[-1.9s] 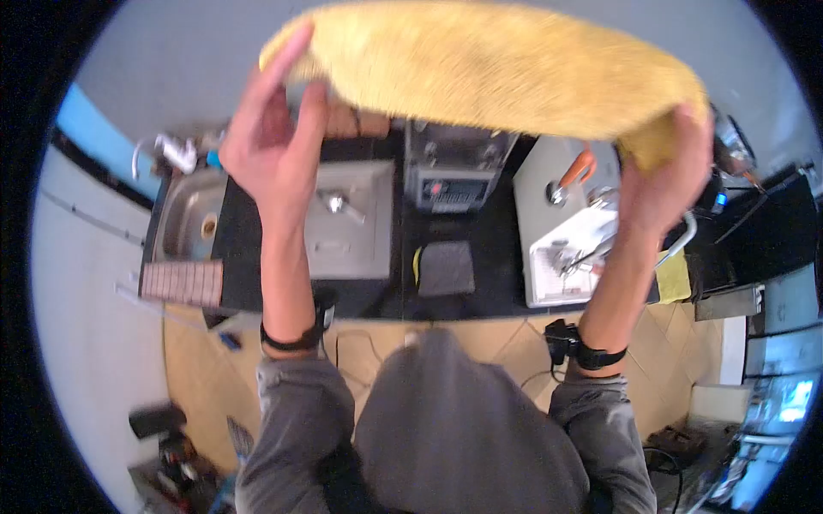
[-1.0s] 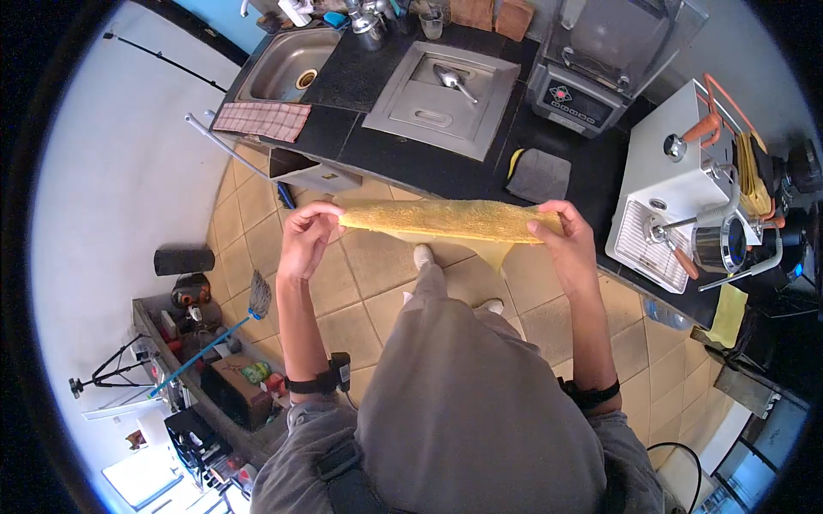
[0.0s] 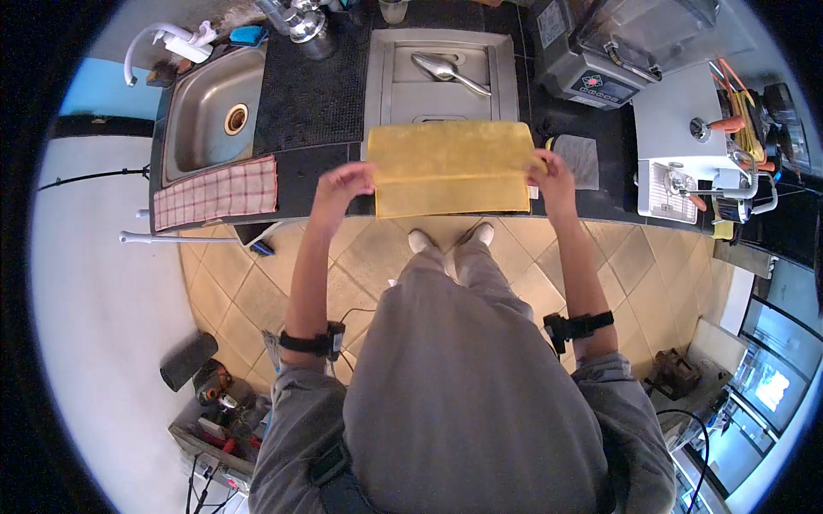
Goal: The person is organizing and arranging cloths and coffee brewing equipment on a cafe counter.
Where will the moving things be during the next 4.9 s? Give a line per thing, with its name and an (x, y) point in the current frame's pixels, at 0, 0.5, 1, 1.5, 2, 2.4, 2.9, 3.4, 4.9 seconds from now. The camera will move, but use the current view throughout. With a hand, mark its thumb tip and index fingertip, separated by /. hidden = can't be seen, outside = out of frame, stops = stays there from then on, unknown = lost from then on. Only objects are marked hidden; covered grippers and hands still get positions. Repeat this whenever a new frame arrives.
fluffy yellow towel: (450, 168) (452, 173) (451, 172) (456, 170) (453, 171) (421, 165) (399, 173) (416, 175) (415, 173)
left hand: (365, 179)/(372, 168) (374, 210)/(379, 204) (382, 207)/(379, 189) (457, 178)/(456, 144) (456, 178)/(455, 143) (430, 182)/(427, 151) (365, 163)/(368, 154) (434, 172)/(425, 140) (414, 177)/(407, 147)
right hand: (528, 165)/(533, 153) (522, 192)/(529, 178) (521, 199)/(536, 183) (509, 187)/(526, 176) (504, 175)/(511, 169) (435, 168)/(444, 151) (400, 178)/(406, 155) (460, 139)/(447, 117) (422, 175)/(427, 138)

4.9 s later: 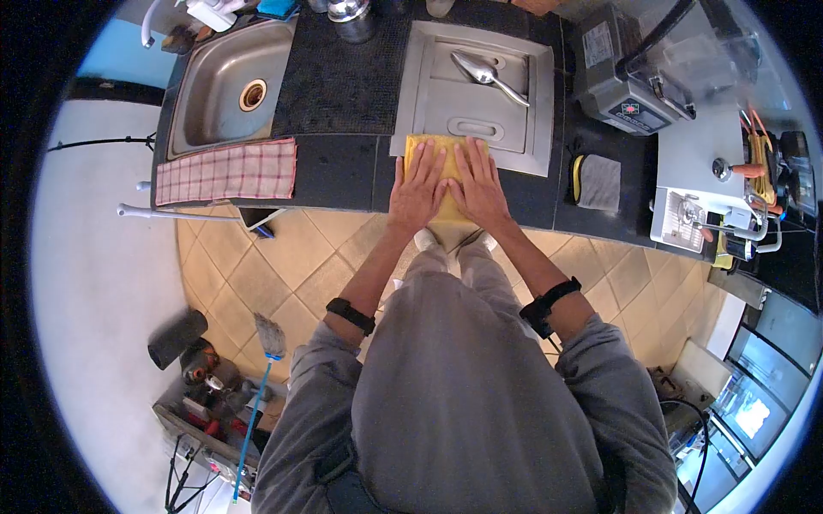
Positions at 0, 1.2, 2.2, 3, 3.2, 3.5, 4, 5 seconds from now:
fluffy yellow towel: (447, 177) (436, 163) (747, 269) (759, 165) (757, 166) (760, 169) (750, 159) (754, 163)
left hand: (446, 181)/(442, 150) (412, 168)/(399, 143) (777, 252)/(786, 217) (775, 151)/(771, 133) (770, 157)/(771, 136) (762, 181)/(764, 160) (757, 179)/(758, 152) (760, 186)/(762, 153)
right hand: (453, 180)/(465, 144) (426, 173)/(437, 165) (748, 305)/(773, 281) (759, 199)/(769, 184) (755, 198)/(764, 184) (764, 208)/(767, 191) (766, 185)/(768, 164) (769, 191)/(770, 174)

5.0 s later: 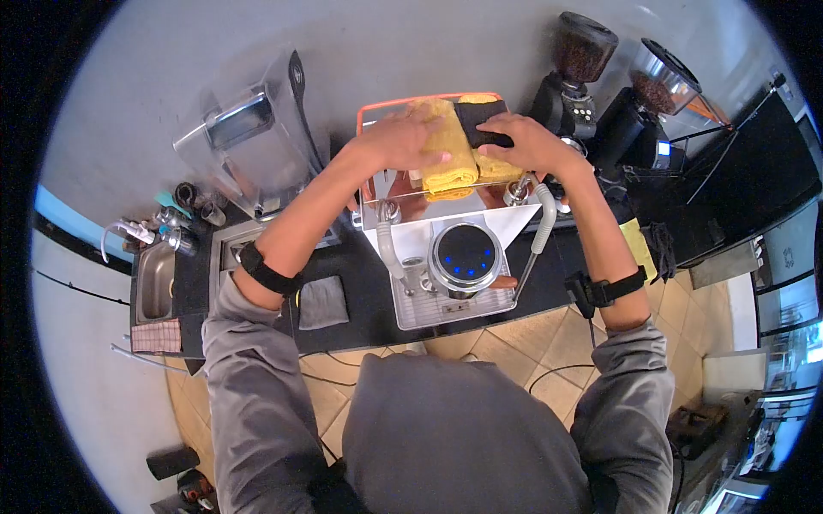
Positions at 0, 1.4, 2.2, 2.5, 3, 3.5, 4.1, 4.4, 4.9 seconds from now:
grey cloth with yellow underside: (321, 302) (321, 302) (321, 301) (320, 300) (299, 301) (297, 307) (278, 314) (281, 287) (419, 108)
left hand: (447, 167)/(444, 123) (366, 168)/(354, 142) (313, 308)/(286, 299) (316, 311)/(304, 288) (291, 309)/(287, 290) (283, 313)/(275, 299) (272, 298)/(279, 275) (281, 280)/(271, 229) (415, 96)/(393, 54)
right hand: (486, 153)/(483, 128) (577, 178)/(564, 163) (336, 316)/(344, 293) (335, 307)/(347, 292) (301, 316)/(303, 300) (309, 306)/(313, 286) (278, 315)/(287, 298) (281, 294)/(288, 260) (552, 253)/(563, 215)

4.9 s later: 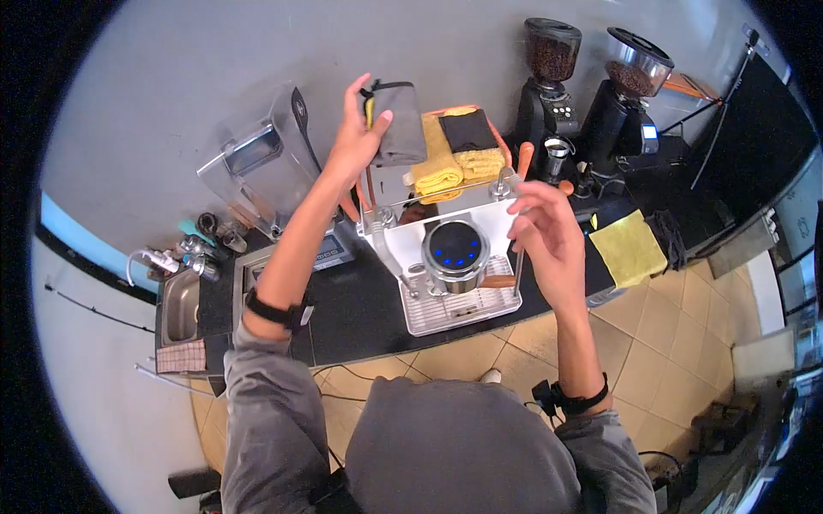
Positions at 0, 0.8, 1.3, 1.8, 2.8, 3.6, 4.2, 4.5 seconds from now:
grey cloth with yellow underside: (396, 123) (417, 143) (428, 143) (411, 145) stops
left hand: (391, 114)/(371, 82) (410, 134)/(381, 114) (425, 129)/(411, 108) (453, 119)/(437, 97) (573, 319)/(572, 315) (591, 246)/(587, 241) (598, 233)/(593, 229) (595, 244)/(592, 241)
right hand: (518, 226)/(520, 189) (574, 219)/(570, 189) (566, 232)/(561, 203) (591, 257)/(591, 237) (643, 274)/(641, 265) (633, 228)/(634, 219) (646, 219)/(650, 216) (655, 230)/(648, 221)

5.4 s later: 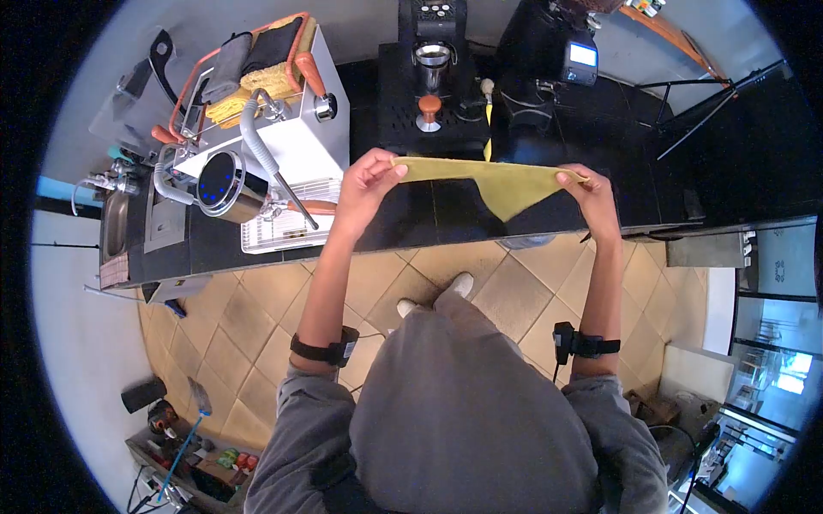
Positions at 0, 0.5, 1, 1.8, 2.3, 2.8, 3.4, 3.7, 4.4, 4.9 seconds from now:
thin yellow-green cloth: (499, 180) (460, 211) (463, 203) (463, 196) (454, 203) (430, 206) (428, 211) (402, 211) (331, 218) (258, 194)
left hand: (403, 171)/(398, 171) (411, 234)/(407, 234) (407, 194)/(403, 192) (458, 209)/(459, 182) (456, 223)/(455, 196) (402, 205)/(398, 190) (419, 225)/(408, 197) (369, 210)/(396, 200) (325, 214)/(364, 201) (212, 193)/(275, 135)
right hand: (557, 178)/(554, 177) (516, 240)/(519, 242) (519, 201)/(522, 207) (497, 212)/(514, 195) (490, 205)/(498, 200) (411, 214)/(419, 206) (437, 212)/(445, 198) (413, 213)/(413, 192) (365, 262)/(338, 226) (329, 227)/(274, 212)

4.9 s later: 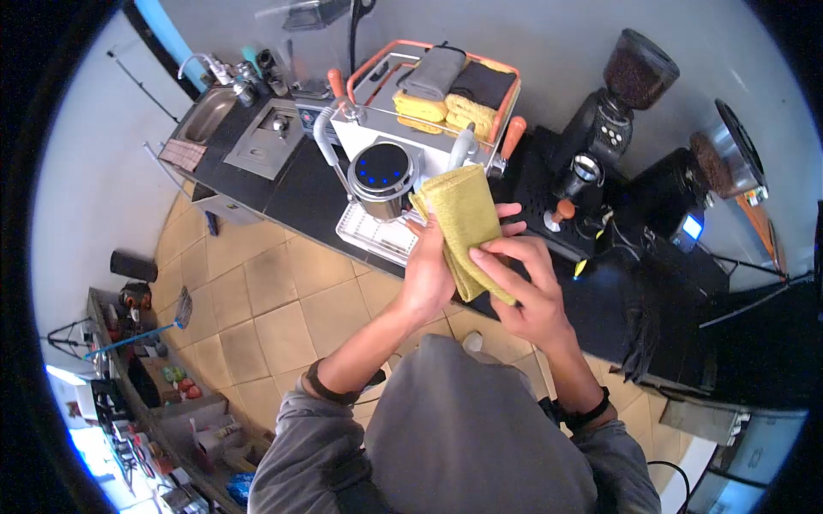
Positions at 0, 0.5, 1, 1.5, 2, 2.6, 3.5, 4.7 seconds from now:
thin yellow-green cloth: (463, 229) (429, 170) (347, 55) (376, 62) (381, 68) (388, 79) stops
black gloves: (639, 337) hidden hidden hidden hidden hidden (633, 336) (494, 378)
left hand: (425, 199)/(493, 186) (450, 155)/(457, 136) (345, 79)/(346, 63) (332, 67)/(341, 56) (346, 77)/(355, 76) (287, 78)/(295, 85) (566, 327)/(569, 325) (527, 347)/(521, 341)
right hand: (497, 287)/(475, 254) (496, 133)/(486, 82) (358, 33)/(362, 27) (400, 48)/(404, 45) (408, 58)/(408, 46) (523, 81)/(520, 95) (643, 326)/(648, 320) (525, 330)/(523, 317)

